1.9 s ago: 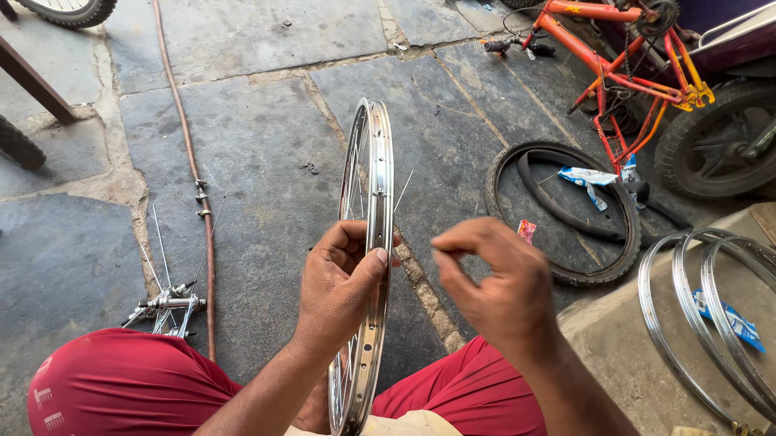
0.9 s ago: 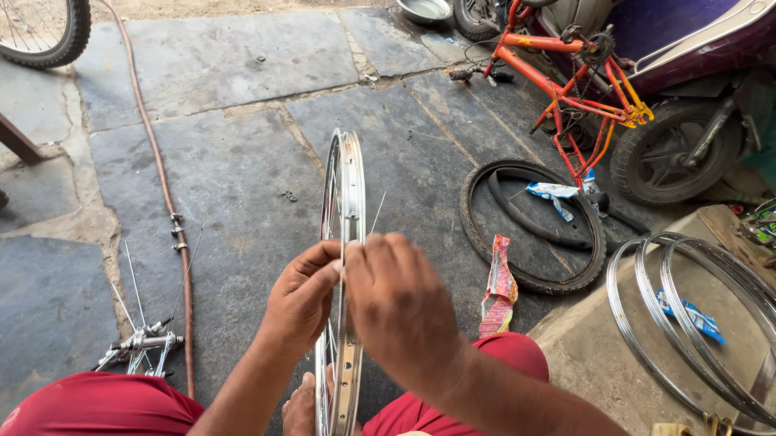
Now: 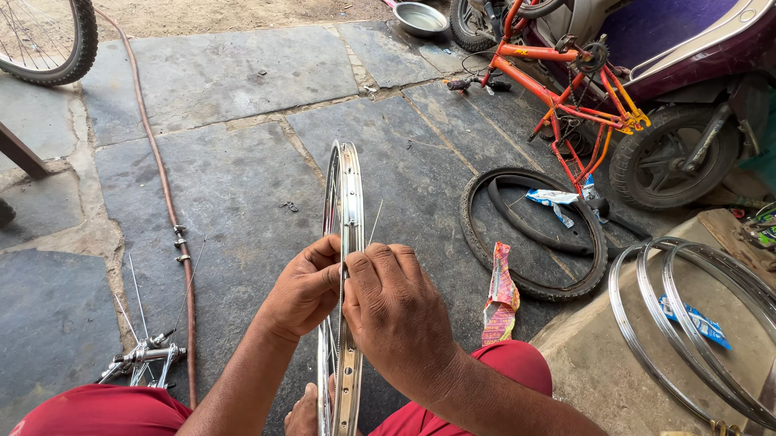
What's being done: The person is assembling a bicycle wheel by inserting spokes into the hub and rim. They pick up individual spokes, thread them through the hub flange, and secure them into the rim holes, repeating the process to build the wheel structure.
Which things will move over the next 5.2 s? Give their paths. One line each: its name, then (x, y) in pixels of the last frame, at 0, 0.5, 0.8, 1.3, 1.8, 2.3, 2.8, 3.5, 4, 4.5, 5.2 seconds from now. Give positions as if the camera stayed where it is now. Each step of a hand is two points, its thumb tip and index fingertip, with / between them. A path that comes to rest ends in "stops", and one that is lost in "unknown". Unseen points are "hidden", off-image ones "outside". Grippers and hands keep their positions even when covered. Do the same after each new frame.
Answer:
right hand: (349, 291)/(353, 260) (346, 285)/(351, 257) (346, 285)/(350, 256) (348, 286)/(351, 253) (352, 270)/(357, 247) (351, 268)/(357, 248) (348, 266)/(352, 248) (352, 263)/(355, 248) (353, 261)/(357, 251) stops

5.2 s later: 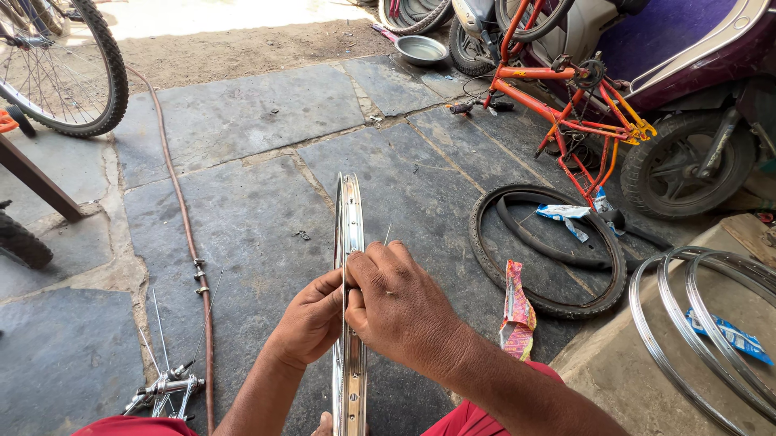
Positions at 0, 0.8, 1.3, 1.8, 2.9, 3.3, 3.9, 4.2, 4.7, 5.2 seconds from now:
silver spoked bicycle wheel without tire: (350, 315) (325, 322) (337, 302) (334, 301) (328, 299) (337, 298) (332, 302) (330, 284) (338, 299) (364, 299)
left hand: (345, 288)/(363, 275) (331, 333)/(323, 310) (337, 344)/(307, 311) (299, 258)/(316, 257) (292, 265)/(310, 277) (307, 264)/(323, 275) (294, 278)/(310, 282) (299, 263)/(304, 260) (371, 357)/(379, 377) (358, 305)/(357, 283)
right hand: (355, 292)/(357, 279) (382, 307)/(388, 315) (352, 317)/(347, 306) (335, 317)/(335, 313) (339, 268)/(340, 270) (328, 265)/(327, 259) (327, 253)/(334, 227) (465, 308)/(467, 298) outside (594, 373)/(597, 368)

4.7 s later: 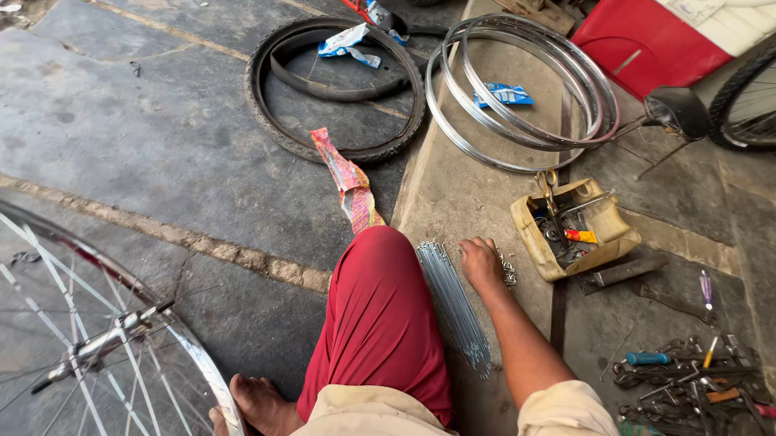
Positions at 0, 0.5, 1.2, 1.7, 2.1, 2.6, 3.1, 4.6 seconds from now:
silver spoked bicycle wheel without tire: (97, 345) (43, 395) outside outside outside outside outside outside
left hand: (201, 363)/(228, 369) (31, 418)/(13, 381) outside outside outside outside outside outside
right hand: (464, 253)/(461, 242) (420, 211)/(420, 205) outside outside outside outside outside outside

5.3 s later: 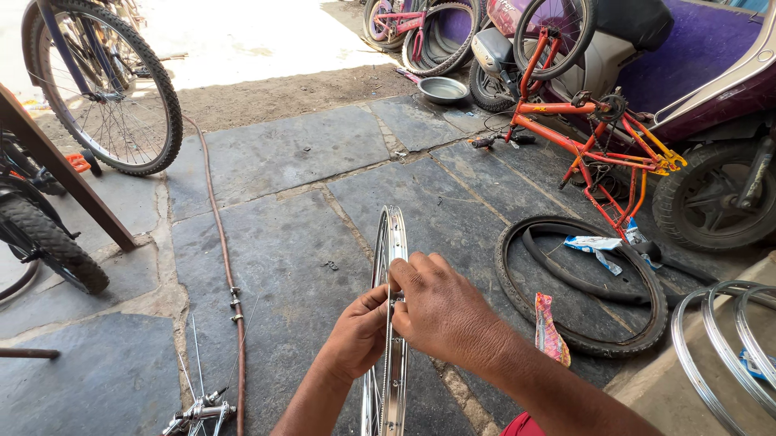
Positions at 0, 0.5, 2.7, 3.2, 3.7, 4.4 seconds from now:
silver spoked bicycle wheel without tire: (386, 331) (386, 333) (409, 321) (401, 329) (395, 341) (387, 339)
left hand: (392, 300)/(406, 290) (392, 302)/(403, 291) (410, 317)/(413, 289) (405, 336)/(406, 309) (415, 339)/(412, 310) (407, 342)/(407, 311)

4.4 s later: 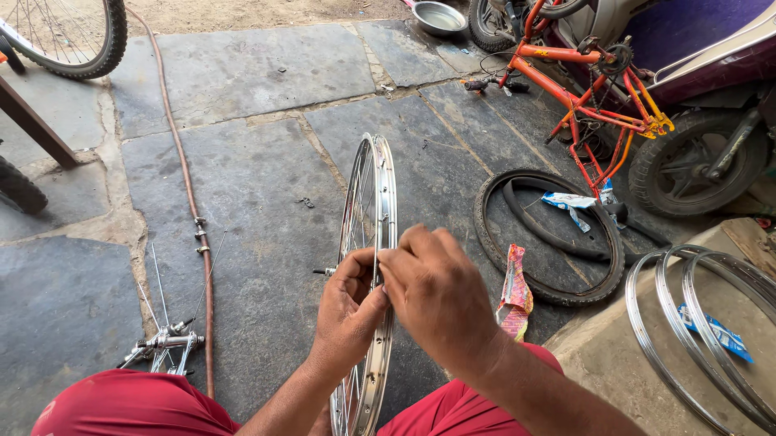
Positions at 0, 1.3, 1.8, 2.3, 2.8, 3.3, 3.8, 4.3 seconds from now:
left hand: (384, 291)/(386, 260) (365, 280)/(379, 271) (369, 281)/(389, 273) (377, 294)/(382, 288) (383, 294)/(387, 286) (372, 288)/(383, 285) (367, 295)/(376, 288) (376, 296)/(382, 291)
right hand: (383, 272)/(386, 260) (372, 291)/(378, 275) (387, 250)/(393, 236) (384, 181)/(386, 184) (390, 179)/(395, 180) (373, 145)/(374, 143) (382, 161)/(381, 160) (397, 250)/(392, 250)

